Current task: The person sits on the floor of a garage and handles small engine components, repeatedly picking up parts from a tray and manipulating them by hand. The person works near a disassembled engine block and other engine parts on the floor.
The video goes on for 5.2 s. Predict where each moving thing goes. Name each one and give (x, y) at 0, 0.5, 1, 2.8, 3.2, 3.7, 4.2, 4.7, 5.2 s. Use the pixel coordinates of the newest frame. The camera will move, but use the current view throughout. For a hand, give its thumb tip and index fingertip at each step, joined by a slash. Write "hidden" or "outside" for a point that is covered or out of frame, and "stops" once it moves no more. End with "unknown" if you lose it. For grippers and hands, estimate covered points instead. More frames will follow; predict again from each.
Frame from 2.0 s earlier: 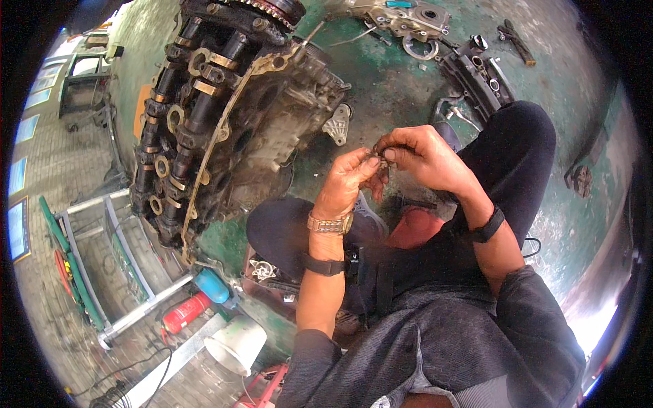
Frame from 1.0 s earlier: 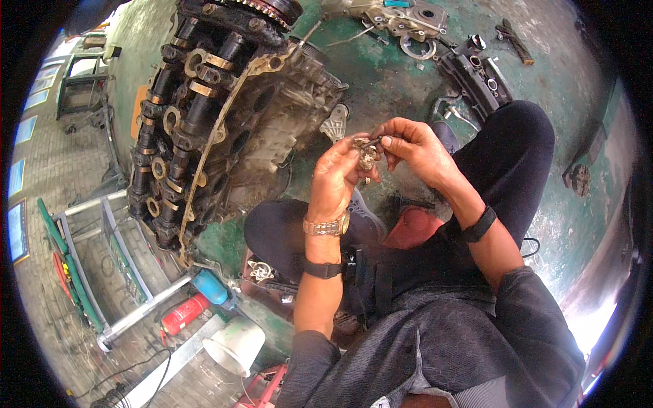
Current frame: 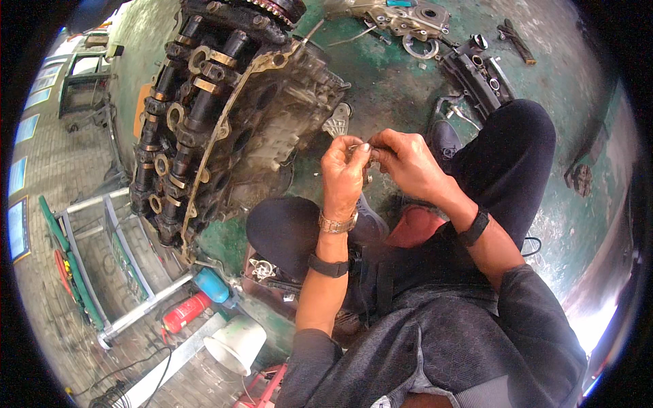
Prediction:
small metal engine part: (363, 156) (364, 156) (363, 154) (367, 153) (365, 146) (373, 145) (373, 153) (369, 157) (372, 161)
left hand: (366, 145)/(364, 144) (370, 149)/(366, 149) (372, 150)/(368, 148) (370, 158)/(375, 157) (373, 153)/(366, 129) (374, 147)/(378, 140) (369, 143)/(377, 152) (378, 164)/(382, 151) (374, 164)/(377, 159)
right hand: (374, 152)/(376, 146) (375, 142)/(384, 161) (373, 142)/(382, 164) (380, 158)/(379, 148) (380, 150)/(378, 141) (381, 149)/(382, 140) (380, 152)/(380, 144) (381, 155)/(383, 147) (376, 154)/(392, 156)

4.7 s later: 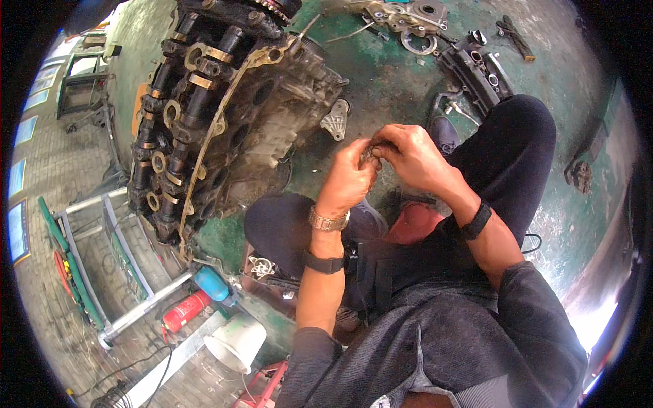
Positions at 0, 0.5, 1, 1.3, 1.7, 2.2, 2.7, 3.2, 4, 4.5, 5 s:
small metal engine part: (367, 153) (370, 157) (361, 151) (363, 152) (366, 153) (365, 155) (356, 149) (350, 142) (366, 149) (358, 147) (358, 147)
left hand: (377, 160)/(381, 147) (373, 160)/(376, 155) (372, 154)/(371, 145) (374, 158)/(371, 148) (375, 159)/(374, 151) (377, 161)/(372, 150) (366, 147)/(365, 143) (349, 135)/(359, 137) (379, 156)/(372, 132) (368, 144)/(371, 141) (373, 146)/(372, 150)
right hand: (380, 150)/(381, 142) (375, 149)/(390, 151) (377, 147)/(376, 139) (377, 149)/(380, 143) (378, 147)/(388, 145) (377, 150)/(383, 145) (374, 143)/(378, 145) (382, 129)/(389, 143) (373, 134)/(385, 148) (373, 150)/(375, 144) (376, 150)/(381, 142)

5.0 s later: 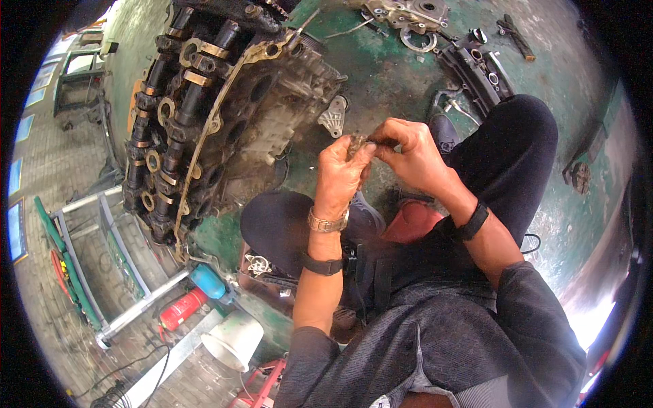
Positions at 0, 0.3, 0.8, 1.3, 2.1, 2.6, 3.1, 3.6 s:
small metal engine part: (357, 145) (354, 146) (351, 149) (346, 146) (368, 151) (321, 180) (270, 215) hidden
left hand: (372, 144)/(372, 148) (364, 139)/(369, 141) (362, 144)/(363, 146) (338, 131)/(355, 140) (368, 135)/(375, 143) (381, 130)/(382, 131) (274, 215)/(285, 209) (340, 267)/(340, 266)
right hand: (375, 148)/(380, 140) (366, 150)/(373, 157) (367, 155)/(373, 151) (372, 141)/(379, 147) (373, 141)/(383, 159) (393, 124)/(393, 133) (403, 100)/(401, 105) (404, 105)/(407, 111)

